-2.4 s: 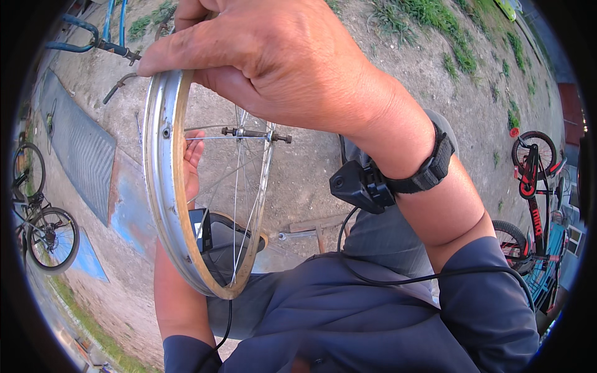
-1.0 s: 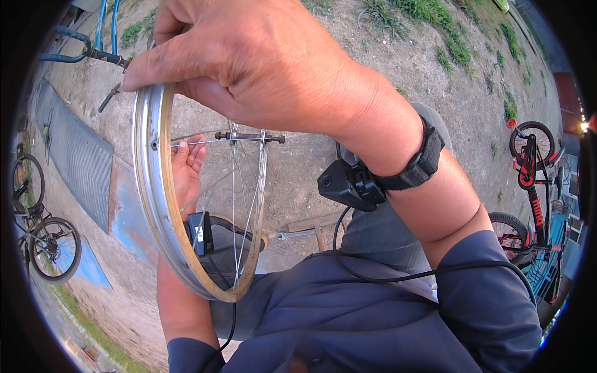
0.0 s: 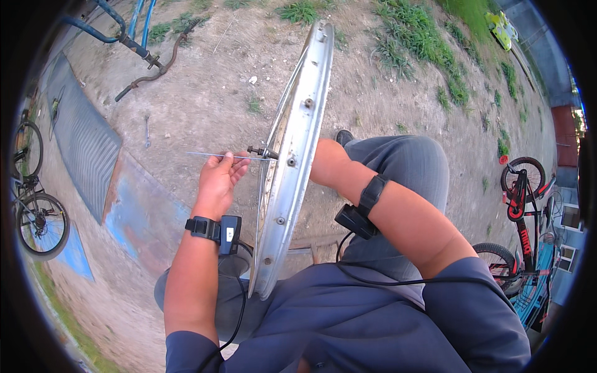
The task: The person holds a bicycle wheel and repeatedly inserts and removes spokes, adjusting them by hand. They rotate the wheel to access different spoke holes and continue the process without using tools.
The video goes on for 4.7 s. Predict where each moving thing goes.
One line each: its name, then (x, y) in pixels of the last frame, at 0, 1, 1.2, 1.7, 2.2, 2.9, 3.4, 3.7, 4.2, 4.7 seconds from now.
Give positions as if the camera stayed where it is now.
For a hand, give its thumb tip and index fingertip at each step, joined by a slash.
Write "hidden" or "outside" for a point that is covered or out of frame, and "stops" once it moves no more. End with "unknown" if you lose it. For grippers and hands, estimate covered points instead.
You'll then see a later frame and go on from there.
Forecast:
silver spoked bicycle wheel: (291, 160) (244, 164) (235, 171) (213, 177) (216, 177) (223, 180) (226, 179) stops
thin metal spoke: (229, 156) (244, 158) (251, 157) (307, 137) (318, 133) (303, 179) (281, 213) (276, 214) (272, 211) (270, 211)
left hand: (230, 154)/(232, 155) (242, 256)/(230, 232) (234, 245)/(217, 233) (184, 217)/(184, 216) (182, 210)/(181, 209) (198, 231)/(196, 227) (207, 240)/(205, 237) (206, 242)/(203, 238) stops
right hand: (306, 164)/(304, 160) (290, 159)/(288, 156) (294, 155)/(290, 152) (357, 133)/(352, 131) (366, 125)/(364, 123) (334, 189)/(330, 183) (297, 256)/(291, 251) (290, 265)/(286, 260) (285, 268)/(284, 264) (286, 270)/(281, 265)

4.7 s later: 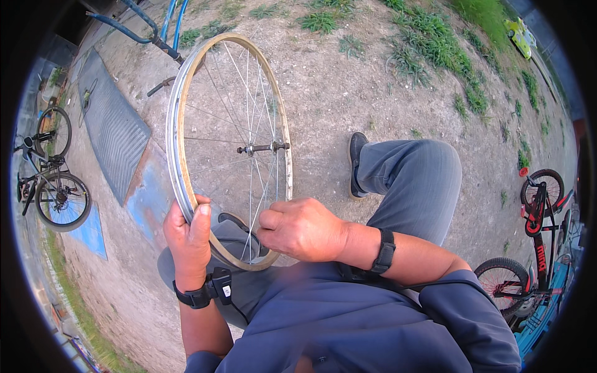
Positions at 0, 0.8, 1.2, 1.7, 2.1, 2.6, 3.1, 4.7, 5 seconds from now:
thin metal spoke: (267, 186) (267, 186) (267, 186) (266, 178) (262, 179) (259, 179) (257, 178) (254, 170) (258, 177)
right hand: (276, 244)/(271, 237) (274, 245)/(273, 239) (273, 245)/(271, 238) (252, 226)/(249, 224) (247, 223)/(243, 220) (250, 219)/(240, 217) (253, 215)/(242, 215) (258, 195)/(247, 195) (265, 207)/(254, 207)

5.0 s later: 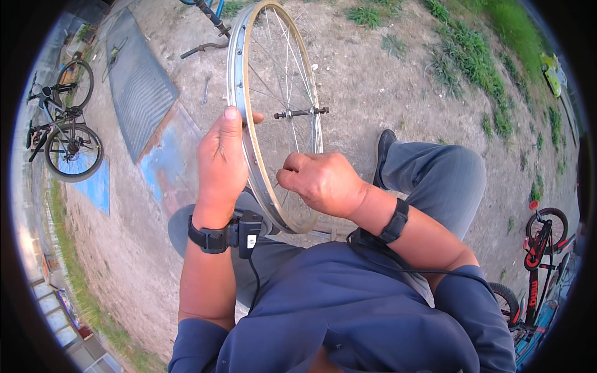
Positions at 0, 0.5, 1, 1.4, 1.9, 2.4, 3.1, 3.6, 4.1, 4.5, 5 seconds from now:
silver spoked bicycle wheel: (277, 117) (279, 115) (281, 113) (292, 107) (315, 109) (321, 124) (312, 121) (309, 121) (305, 120) stops
thin metal spoke: (297, 149) (298, 148) (300, 146) (307, 137) hidden hidden hidden hidden hidden hidden hidden
left hand: (228, 109)/(258, 120) (236, 108)/(264, 120) (239, 104)/(267, 117) (261, 77)/(286, 96) (259, 107)/(272, 104) (250, 172)/(257, 163) (286, 169)/(290, 157) (291, 168)/(291, 154) (280, 163)/(284, 149) (283, 165)/(283, 151) (284, 168)/(284, 154)
right hand: (299, 181)/(287, 179) (297, 183)/(289, 182) (295, 180)/(284, 177) (294, 177)/(287, 166) (308, 158)/(299, 163) (318, 133)/(296, 140) (298, 124)/(282, 133) (290, 127)/(275, 141) (283, 129)/(271, 145) (282, 131)/(270, 149) (284, 134)/(270, 150)

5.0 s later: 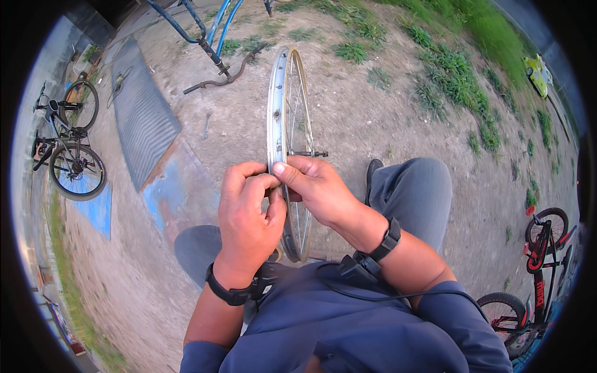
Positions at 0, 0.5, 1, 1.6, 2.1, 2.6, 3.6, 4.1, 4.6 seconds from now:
right hand: (275, 164)/(264, 178) (281, 164)/(269, 173) (295, 186)/(286, 185) (291, 184)/(285, 177) (292, 181)/(288, 177) (294, 184)/(290, 178) stops

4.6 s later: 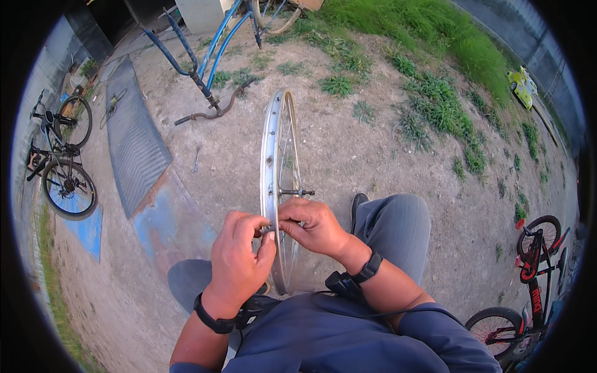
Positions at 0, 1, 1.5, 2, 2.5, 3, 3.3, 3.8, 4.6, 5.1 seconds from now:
silver spoked bicycle wheel: (281, 190) (281, 193) (272, 195) (275, 189) (276, 184) (279, 187) (281, 185) (289, 180) stops
left hand: (268, 236)/(267, 228) (292, 226)/(290, 217) (296, 224)/(291, 216) (302, 205)/(308, 195) (314, 195)/(313, 189) (317, 201)/(314, 194) (322, 200)/(320, 189) (331, 196)/(332, 185) stops
right hand: (278, 227)/(274, 220) (301, 203)/(302, 212) (307, 195)/(310, 208) (308, 171)/(319, 187) (314, 190)/(311, 171) (320, 199)/(316, 180) (326, 194)/(328, 179) (341, 189)/(342, 178) (344, 193)/(333, 187) (350, 192)/(334, 183)

